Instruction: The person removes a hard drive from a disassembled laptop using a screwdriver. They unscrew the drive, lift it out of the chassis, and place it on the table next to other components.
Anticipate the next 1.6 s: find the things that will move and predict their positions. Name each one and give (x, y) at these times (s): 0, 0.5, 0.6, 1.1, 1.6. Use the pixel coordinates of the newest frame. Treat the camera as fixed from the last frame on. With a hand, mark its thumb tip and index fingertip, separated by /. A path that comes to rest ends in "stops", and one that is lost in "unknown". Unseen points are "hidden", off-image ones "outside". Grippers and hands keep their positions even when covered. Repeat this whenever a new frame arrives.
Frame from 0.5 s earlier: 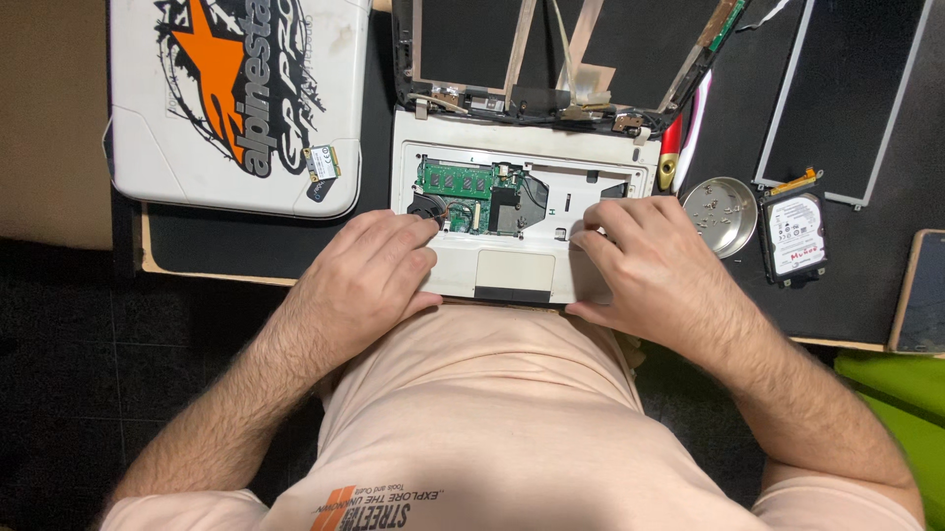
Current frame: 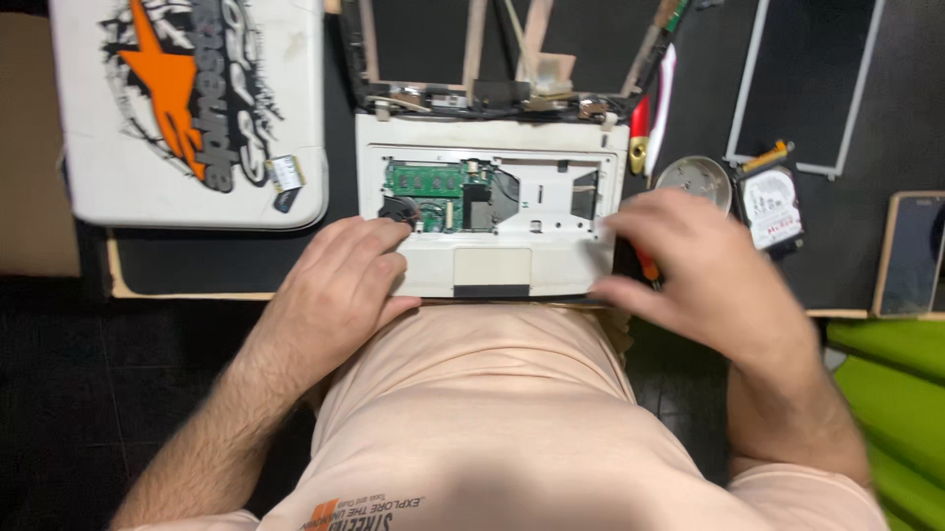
orange-handled screwdriver: (645, 264) (626, 250) (645, 253) (415, 160) (371, 133)
left hand: (427, 301)/(395, 272) (424, 298)/(411, 258) (425, 299)/(406, 263) (416, 304)/(384, 286) (402, 309)/(377, 277)
right hand: (594, 294)/(607, 227) (639, 287)/(652, 279) (642, 293)/(651, 279) (408, 182)/(403, 153) (374, 154)/(366, 124)

